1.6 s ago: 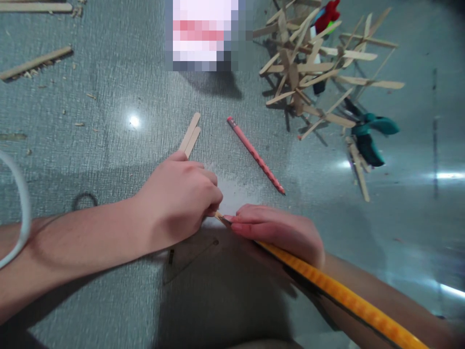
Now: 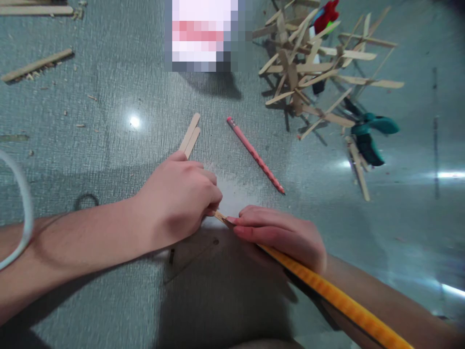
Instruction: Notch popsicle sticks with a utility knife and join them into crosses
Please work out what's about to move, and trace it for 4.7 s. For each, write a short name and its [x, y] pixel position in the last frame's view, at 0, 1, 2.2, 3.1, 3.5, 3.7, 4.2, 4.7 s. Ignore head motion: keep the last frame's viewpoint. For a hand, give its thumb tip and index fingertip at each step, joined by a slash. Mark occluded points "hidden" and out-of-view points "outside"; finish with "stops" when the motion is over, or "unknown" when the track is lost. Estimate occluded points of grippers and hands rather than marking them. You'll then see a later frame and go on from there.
yellow utility knife: [316, 282] [348, 283] [279, 291] [279, 292] [284, 289] [281, 290] [281, 289] [284, 291]
right hand: [242, 235]/[233, 239] [243, 233]/[242, 235] [231, 237]/[220, 241] [234, 234]/[226, 242] [236, 238]/[221, 242] [235, 235]/[225, 242] [233, 235]/[223, 239] [238, 239]/[223, 242]

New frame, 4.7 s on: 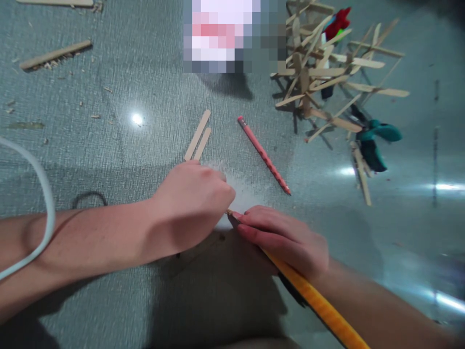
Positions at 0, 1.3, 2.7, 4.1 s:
yellow utility knife: [298, 283] hidden [281, 177] [281, 177]
notched popsicle stick: [229, 211] [228, 226] [243, 260] [243, 253]
left hand: [210, 202]/[210, 214] [206, 242]/[216, 245] [224, 311]/[229, 286] [219, 297]/[225, 275]

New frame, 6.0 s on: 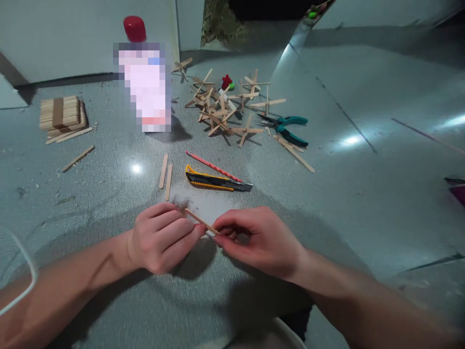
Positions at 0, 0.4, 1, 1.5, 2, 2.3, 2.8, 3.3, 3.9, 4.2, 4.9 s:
notched popsicle stick: [205, 224] [205, 230] [207, 222] [205, 220] [206, 217] [208, 214] [202, 215] [202, 214] [200, 216] [198, 218] [205, 214]
left hand: [198, 236]/[202, 232] [196, 237]/[202, 233] [203, 231]/[199, 224] [203, 230]/[204, 226] [201, 221]/[197, 225] [206, 226]/[208, 218] [202, 220]/[205, 214] [204, 219]/[207, 213] [202, 220]/[205, 221] [200, 223]/[202, 225] [202, 218]/[207, 219]
right hand: [215, 237]/[211, 238] [212, 243]/[209, 244] [208, 248]/[213, 231] [200, 246]/[216, 243] [203, 232]/[215, 233] [205, 229]/[219, 236] [201, 228]/[211, 236] [202, 228]/[213, 234] [201, 227]/[206, 229] [201, 229]/[201, 227] [204, 234]/[211, 222]

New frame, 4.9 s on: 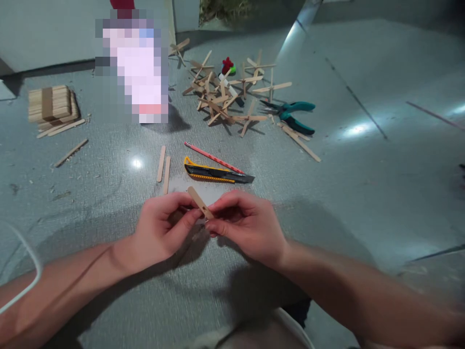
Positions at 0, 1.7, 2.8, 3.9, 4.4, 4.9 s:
notched popsicle stick: [203, 207] [213, 221] [198, 231] [219, 195] [227, 198] [213, 213]
plain popsicle stick: [166, 174] [166, 174] [166, 174] [163, 172] [170, 185] [197, 226]
left hand: [200, 212]/[206, 212] [138, 203]/[139, 197] [209, 234]/[204, 226] [173, 194]/[167, 186] [167, 196]/[161, 188] [206, 230]/[211, 230]
right hand: [202, 229]/[210, 216] [216, 237]/[218, 227] [207, 242]/[211, 235] [228, 195]/[224, 192] [232, 198]/[229, 192] [222, 203]/[219, 190]

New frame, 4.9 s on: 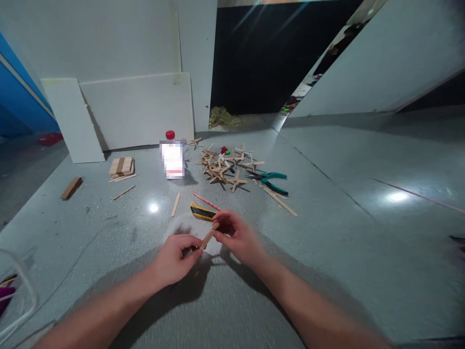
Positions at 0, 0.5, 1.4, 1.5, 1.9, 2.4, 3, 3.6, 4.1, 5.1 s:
notched popsicle stick: [208, 238] [197, 229] [195, 230] [197, 232] [202, 236] [199, 237] [188, 231] [180, 227] [183, 229] [186, 233]
plain popsicle stick: [198, 248] [206, 237] [203, 232] [204, 235] [205, 238] [200, 239] [195, 244] [216, 225] [210, 235] [204, 239]
left hand: [203, 251]/[206, 252] [198, 242]/[198, 241] [196, 243]/[196, 226] [197, 246]/[198, 227] [204, 255]/[203, 228] [197, 249]/[197, 221] unknown
right hand: [213, 229]/[212, 221] [211, 236]/[211, 240] [207, 237]/[202, 236] [206, 239]/[201, 236] [208, 238]/[205, 238] [206, 238]/[205, 238] [202, 243]/[203, 242] [222, 222]/[222, 223] [214, 234]/[213, 235] [215, 243]/[211, 246]

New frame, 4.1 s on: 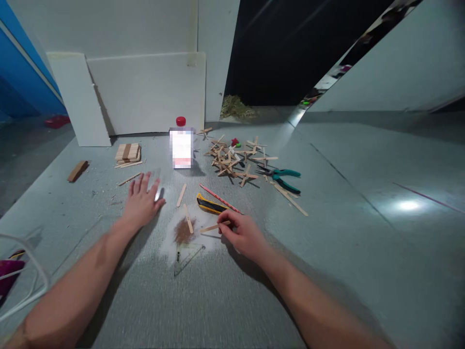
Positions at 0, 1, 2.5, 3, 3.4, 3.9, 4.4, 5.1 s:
pink pencil: [221, 199] [221, 199] [231, 195] [263, 252] [218, 255] [216, 255] [216, 251] [216, 232]
notched popsicle stick: [188, 219] [191, 223] [181, 206] stops
plain popsicle stick: [216, 227] [210, 231] [208, 233] [208, 233] [206, 233] [205, 236] [205, 235] [207, 232]
clear triangle ruler: [186, 258] [186, 258] [192, 248] [183, 252] [193, 235] [199, 234] [200, 231] [202, 217]
left hand: [164, 199]/[161, 183] [190, 226]/[198, 224] [197, 256]/[198, 240] [185, 261]/[182, 246] [188, 238]/[194, 232] [202, 243]/[206, 232] [203, 248]/[206, 232] [210, 250]/[207, 227]
right hand: [219, 226]/[218, 227] [220, 235]/[216, 237] [235, 203]/[238, 196] [242, 219]/[238, 225] [215, 242]/[209, 243] [207, 246]/[208, 247] [210, 246]/[211, 248] [219, 242]/[209, 240]

